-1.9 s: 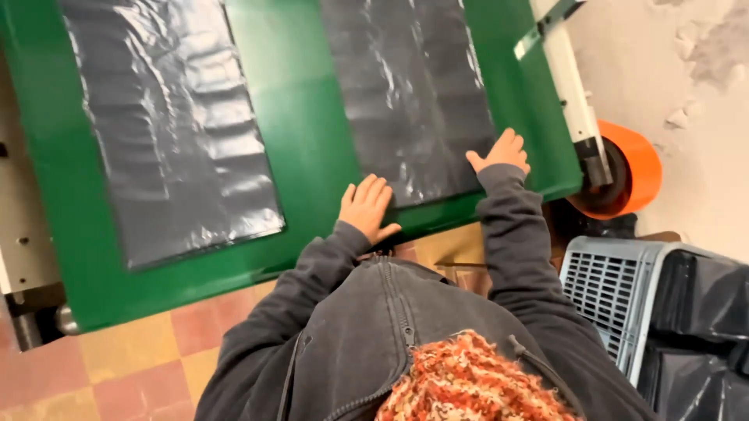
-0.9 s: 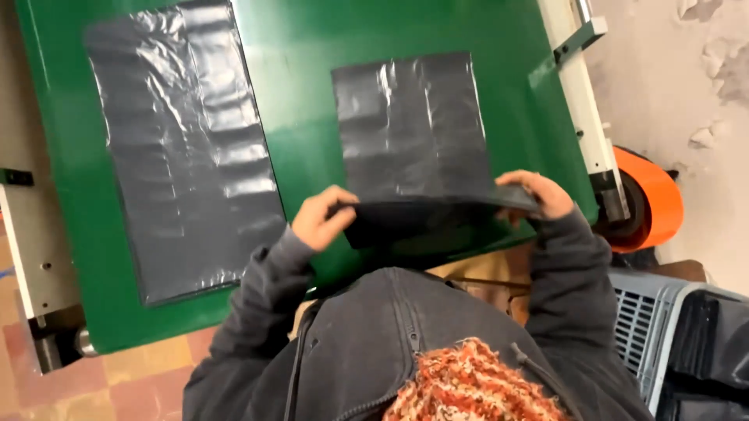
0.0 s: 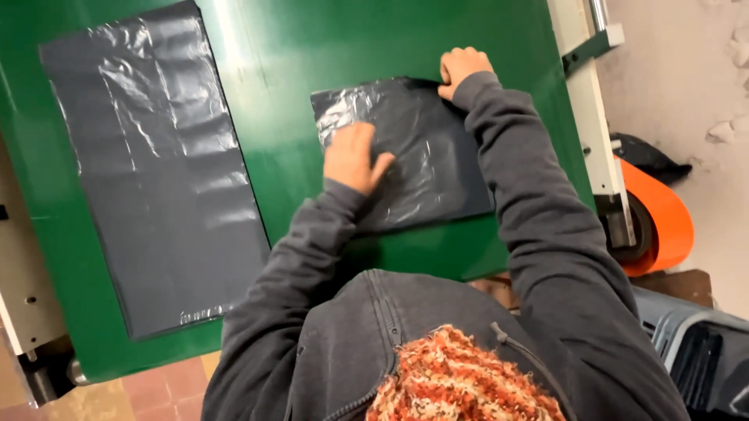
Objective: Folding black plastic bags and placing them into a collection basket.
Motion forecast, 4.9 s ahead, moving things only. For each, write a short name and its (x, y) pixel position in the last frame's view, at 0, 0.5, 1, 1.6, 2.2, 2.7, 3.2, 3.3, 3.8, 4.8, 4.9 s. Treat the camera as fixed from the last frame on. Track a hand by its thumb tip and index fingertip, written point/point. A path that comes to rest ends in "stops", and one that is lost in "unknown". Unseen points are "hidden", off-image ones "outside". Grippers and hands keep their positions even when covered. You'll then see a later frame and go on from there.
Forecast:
black plastic bag: (410, 154) (422, 186) (441, 194) (438, 201) (428, 189) stops
black plastic bag: (154, 173) (154, 173) (154, 173) (154, 173) (134, 198) (203, 210) (252, 170) (256, 164) (229, 167) (273, 232) (290, 209)
left hand: (386, 149)/(365, 118) (321, 170)/(352, 164) (405, 242)/(404, 235) (397, 208)/(383, 197) (255, 283)/(231, 263) (217, 320)/(211, 307) (149, 149)/(141, 146) (149, 133)/(142, 133) (164, 158)/(188, 152) (252, 224)/(266, 239) (247, 194)/(267, 214)
right hand: (443, 93)/(450, 81) (486, 197)/(478, 192) (427, 245)/(417, 222) (474, 214)/(477, 204) (256, 301)/(227, 265) (302, 277)/(301, 273) (289, 96)/(290, 93) (276, 74)/(281, 72) (253, 111)/(250, 95) (292, 274)/(276, 270) (310, 251)/(303, 244)

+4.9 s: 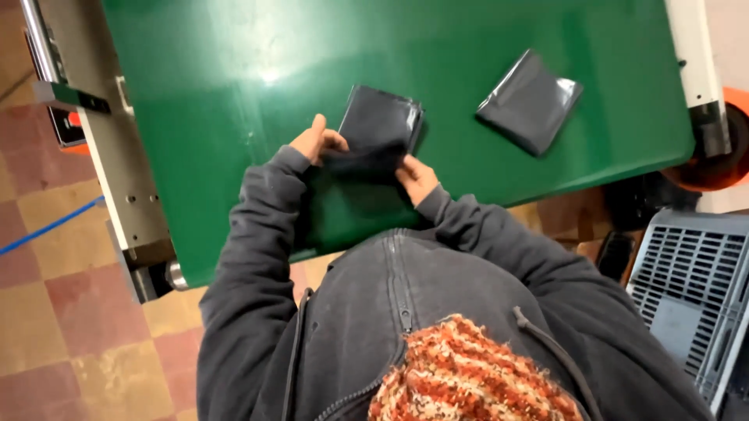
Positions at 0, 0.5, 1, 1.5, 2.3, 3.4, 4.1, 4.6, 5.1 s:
black plastic bag: (530, 102) (530, 102) (522, 90) (517, 104) (678, 255) hidden hidden hidden hidden
black plastic bag: (374, 131) (381, 130) (497, 86) (483, 103) (647, 247) hidden hidden hidden hidden
black plastic bag: hidden hidden hidden hidden hidden outside outside outside (521, 69)
left hand: (325, 121)/(344, 143) (370, 116)/(361, 110) (495, 59)/(485, 52) (506, 76)/(478, 59) (713, 249)/outside (572, 161)/(557, 169) (534, 137)/(533, 93) (513, 136)/(514, 126) (437, 49)/(425, 41)
right hand: (394, 177)/(386, 170) (407, 146)/(408, 142) (546, 76)/(546, 73) (538, 92)/(558, 92) (723, 279)/(733, 281) outside (602, 53)/(640, 42) (663, 54)/(674, 29) outside/(568, 5)

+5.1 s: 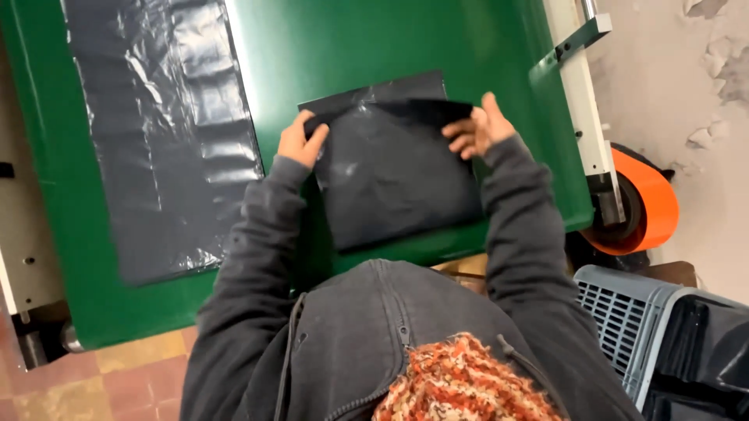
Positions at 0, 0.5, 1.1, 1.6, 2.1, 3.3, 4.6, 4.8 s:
black plastic bag: (396, 164) (390, 156) (403, 176) (433, 182) (416, 194) (403, 188) stops
black plastic bag: (164, 129) (164, 129) (164, 129) (164, 129) (164, 129) (152, 162) (201, 97) (194, 93)
left hand: (328, 134)/(320, 124) (330, 127)/(311, 107) (296, 156)/(346, 154) (411, 197)/(409, 162) (383, 244)/(378, 238) (261, 224)/(246, 203) (155, 72)/(132, 62) (180, 89)/(200, 91)
right hand: (490, 95)/(456, 111) (419, 99)/(427, 73) (466, 195)/(455, 184) (394, 198)/(408, 153) (395, 259)/(390, 225) (272, 199)/(263, 170) (262, 49)/(266, 23) (244, 38)/(241, 21)

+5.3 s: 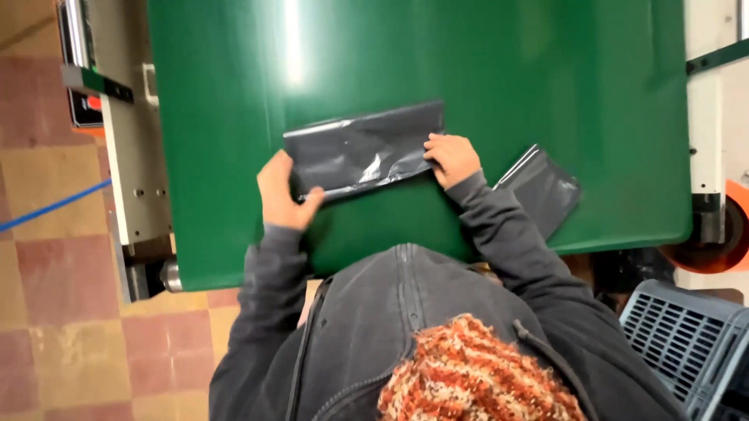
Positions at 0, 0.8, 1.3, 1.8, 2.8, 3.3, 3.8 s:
black plastic bag: (541, 189) (541, 189) (541, 189) (554, 209) outside outside hidden
black plastic bag: (365, 150) (410, 176) (502, 193) (585, 211) outside outside hidden
left hand: (305, 180)/(286, 152) (372, 152)/(375, 171) (465, 195)/(465, 185) (543, 192)/(531, 177) (622, 298)/(643, 286) (620, 285)/(637, 272) (600, 268)/(602, 254)
right hand: (434, 161)/(429, 156) (430, 195)/(424, 189) (506, 196)/(519, 182) (584, 207)/(619, 196) outside outside outside

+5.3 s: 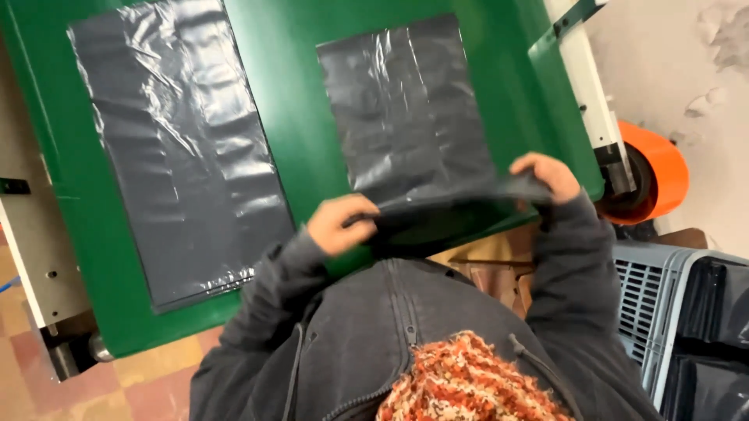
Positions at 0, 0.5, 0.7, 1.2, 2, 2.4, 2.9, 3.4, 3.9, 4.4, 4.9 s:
black plastic bag: (412, 134) (405, 98) (409, 104) (409, 129) (436, 150) (452, 151) (432, 134) stops
black plastic bag: (181, 152) (181, 152) (181, 152) (181, 152) (181, 152) (181, 152) (181, 152) (189, 173) (222, 170) (234, 103) (228, 120)
left hand: (369, 224)/(373, 212) (330, 56)/(319, 54) (335, 55)/(318, 48) (297, 111)/(354, 105) (407, 204)/(406, 197) (420, 144)/(409, 144) (357, 193)/(335, 175) (271, 250)/(243, 233) (235, 290)/(226, 275) (117, 71)/(106, 69) (151, 114)/(182, 113)
right hand: (530, 165)/(517, 164) (446, 29)/(464, 1) (431, 39)/outside (466, 102)/(462, 97) (420, 210)/(410, 187) (468, 171)/(461, 161) (433, 180)/(434, 168) (279, 238)/(257, 217) (315, 240)/(306, 231) (251, 16)/outside (237, 55)/(230, 39)

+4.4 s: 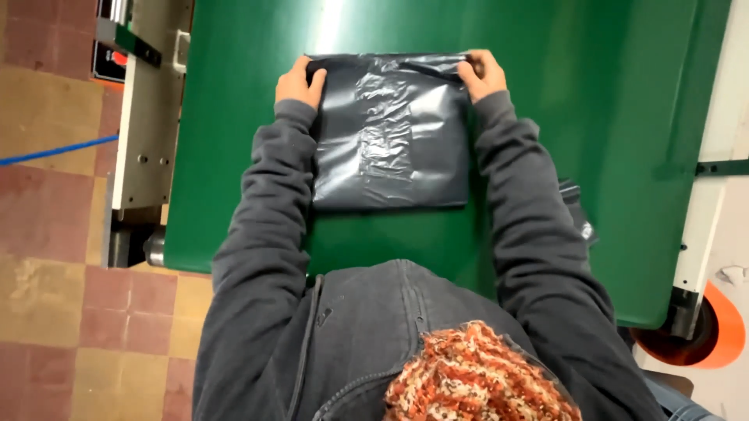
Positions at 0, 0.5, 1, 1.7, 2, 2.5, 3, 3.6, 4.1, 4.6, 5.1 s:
black plastic bag: (578, 213) (578, 213) (578, 213) (578, 213) (578, 213) (571, 242) (552, 242) (709, 402) outside hidden hidden
black plastic bag: (390, 131) (383, 149) (378, 162) (403, 205) (417, 218) (561, 233) (549, 236) (711, 402) outside hidden hidden
left hand: (324, 74)/(313, 67) (338, 122)/(354, 127) (318, 170)/(301, 147) (368, 188)/(374, 210) (410, 213)/(395, 206) (564, 229)/(557, 216) (564, 227)/(553, 207) (670, 358)/(704, 352) (582, 330)/(597, 321) (537, 297)/(515, 302) (489, 284)/(474, 288)
right hand: (455, 72)/(461, 59) (428, 99)/(431, 84) (438, 184)/(434, 177) (414, 246)/(410, 236) (435, 240)/(431, 234) (584, 250)/(614, 243) (585, 252)/(628, 238) outside outside (687, 300)/(712, 294) (648, 212)/(670, 209)

